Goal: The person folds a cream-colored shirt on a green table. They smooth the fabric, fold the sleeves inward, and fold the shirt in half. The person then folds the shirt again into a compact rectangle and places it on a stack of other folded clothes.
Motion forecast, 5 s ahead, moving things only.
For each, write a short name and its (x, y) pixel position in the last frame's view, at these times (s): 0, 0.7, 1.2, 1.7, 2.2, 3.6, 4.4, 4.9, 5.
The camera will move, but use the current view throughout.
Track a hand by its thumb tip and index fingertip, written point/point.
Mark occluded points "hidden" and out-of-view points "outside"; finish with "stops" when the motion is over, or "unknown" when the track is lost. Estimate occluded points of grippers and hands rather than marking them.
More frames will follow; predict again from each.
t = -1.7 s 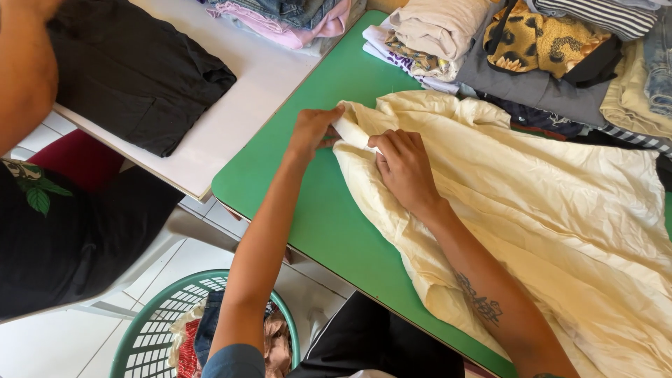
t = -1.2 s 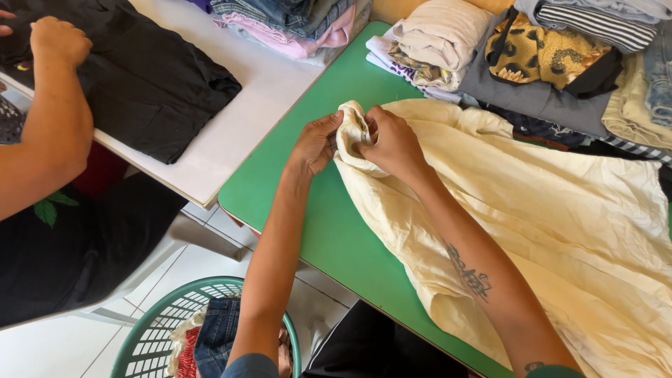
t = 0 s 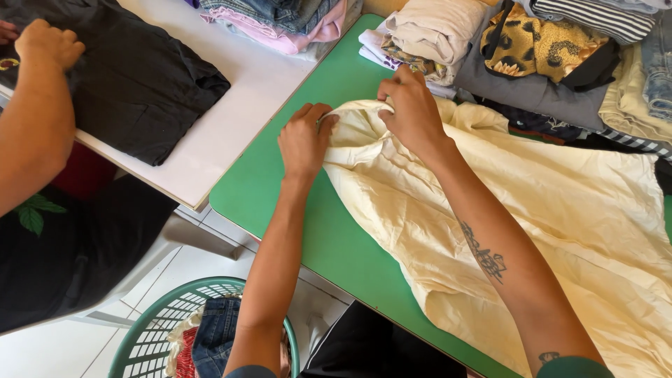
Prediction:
cream long-sleeved shirt: (536, 226) (517, 224) (521, 226) (521, 225) (485, 221) (562, 138) (487, 237) (471, 229) (472, 225)
left hand: (331, 115)/(330, 114) (331, 120)/(326, 122) (326, 126)/(326, 121) (309, 122)/(309, 119) (324, 108)/(314, 99) (371, 153)/(378, 88) (323, 230)/(355, 223) (306, 112)/(306, 126) (340, 121)/(323, 119)
right hand: (381, 113)/(381, 100) (324, 168)/(330, 153) (351, 136)/(366, 109) (361, 125)/(368, 111) (562, 192)/(577, 174) outside (636, 346)/(612, 308) (585, 213)/(594, 199) (599, 203)/(597, 206)

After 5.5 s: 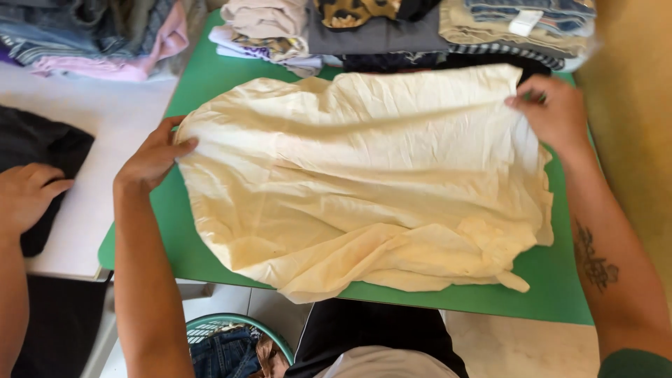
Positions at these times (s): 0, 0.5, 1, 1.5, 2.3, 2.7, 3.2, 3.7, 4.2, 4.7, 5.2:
cream long-sleeved shirt: (368, 173) (381, 163) (380, 147) (389, 151) (388, 169) (389, 159) (396, 160) (395, 162) (393, 175) (388, 148) (392, 148)
left hand: (195, 140)/(192, 121) (291, 111)/(281, 98) (287, 98)/(271, 72) (336, 288)/(350, 232) (305, 259)/(302, 253) (346, 267)/(345, 235) (327, 249)/(337, 245) (307, 272)/(336, 260) (442, 168)/(440, 170) (532, 144)/(546, 152) (538, 118)/(550, 110)
right hand: (507, 99)/(516, 96) (484, 102)/(514, 79) (475, 118)/(484, 100) (512, 237)/(517, 224) (527, 245)/(536, 241) (542, 222)/(552, 209) (552, 245)/(557, 244) (560, 267)/(580, 267) (538, 257)/(581, 241) (552, 262)/(566, 248) (545, 270)/(550, 265)

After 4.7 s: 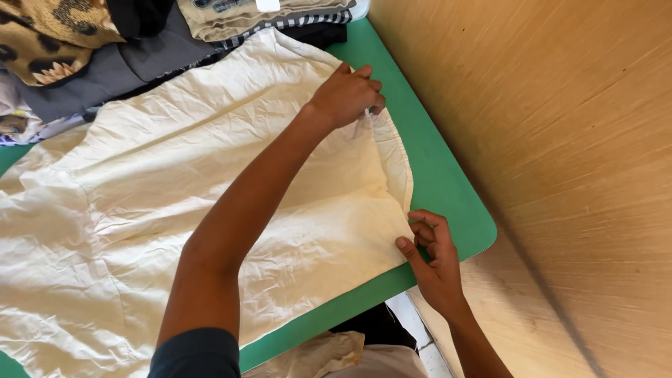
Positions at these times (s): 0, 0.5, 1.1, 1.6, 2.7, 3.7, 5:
cream long-sleeved shirt: (205, 194) (202, 197) (194, 203) (202, 210) (206, 203) (196, 214) (197, 226)
left hand: (358, 107)/(372, 111) (345, 85)/(347, 75) (275, 137)/(280, 116) (105, 224)/(98, 225) (65, 250)/(66, 226) (197, 305)/(194, 262) (111, 331)/(100, 283)
right hand: (401, 239)/(409, 217) (399, 249)/(403, 239) (405, 243)/(399, 238) (278, 170)/(280, 138) (319, 130)/(329, 93) (343, 232)/(345, 188) (265, 257)/(258, 211)

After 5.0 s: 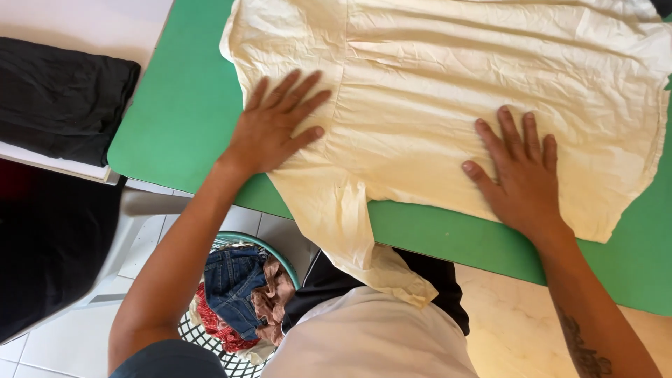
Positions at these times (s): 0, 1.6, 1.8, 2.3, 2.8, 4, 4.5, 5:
cream long-sleeved shirt: (441, 94) (453, 94) (448, 91) (442, 88) (465, 76) (451, 77) (443, 82) (448, 86)
left hand: (322, 131)/(330, 89) (330, 157)/(336, 172) (322, 156)/(323, 173) (342, 179)/(350, 161) (380, 159)/(388, 157) (295, 0)/outside (262, 63)/(256, 56) (260, 78)/(266, 56)
right hand: (468, 162)/(480, 121) outside outside (541, 80)/(531, 68) (454, 195)/(440, 150) (667, 78)/(663, 74) (610, 89)/(619, 92) (671, 137)/(668, 128)

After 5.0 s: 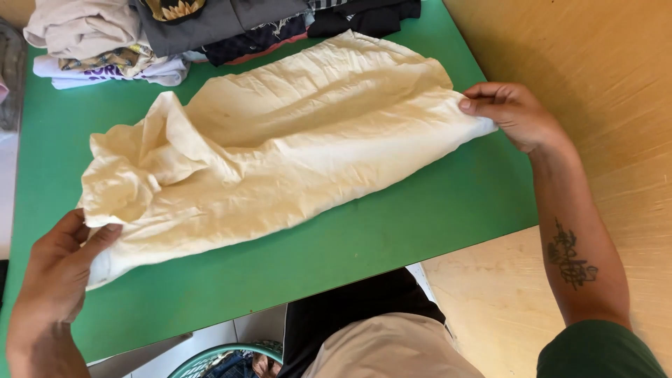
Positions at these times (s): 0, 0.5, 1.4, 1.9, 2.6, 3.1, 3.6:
left hand: (116, 228)/(117, 204) (150, 238)/(159, 219) (124, 240)/(131, 245) (143, 234)/(141, 243) (315, 207)/(323, 180) (316, 215)/(323, 182) (246, 271)/(244, 224)
right hand: (463, 107)/(459, 100) (439, 110)/(442, 127) (429, 110)/(438, 112) (435, 117)/(447, 124) (330, 184)/(315, 155) (397, 161)/(407, 123) (408, 156)/(422, 115)

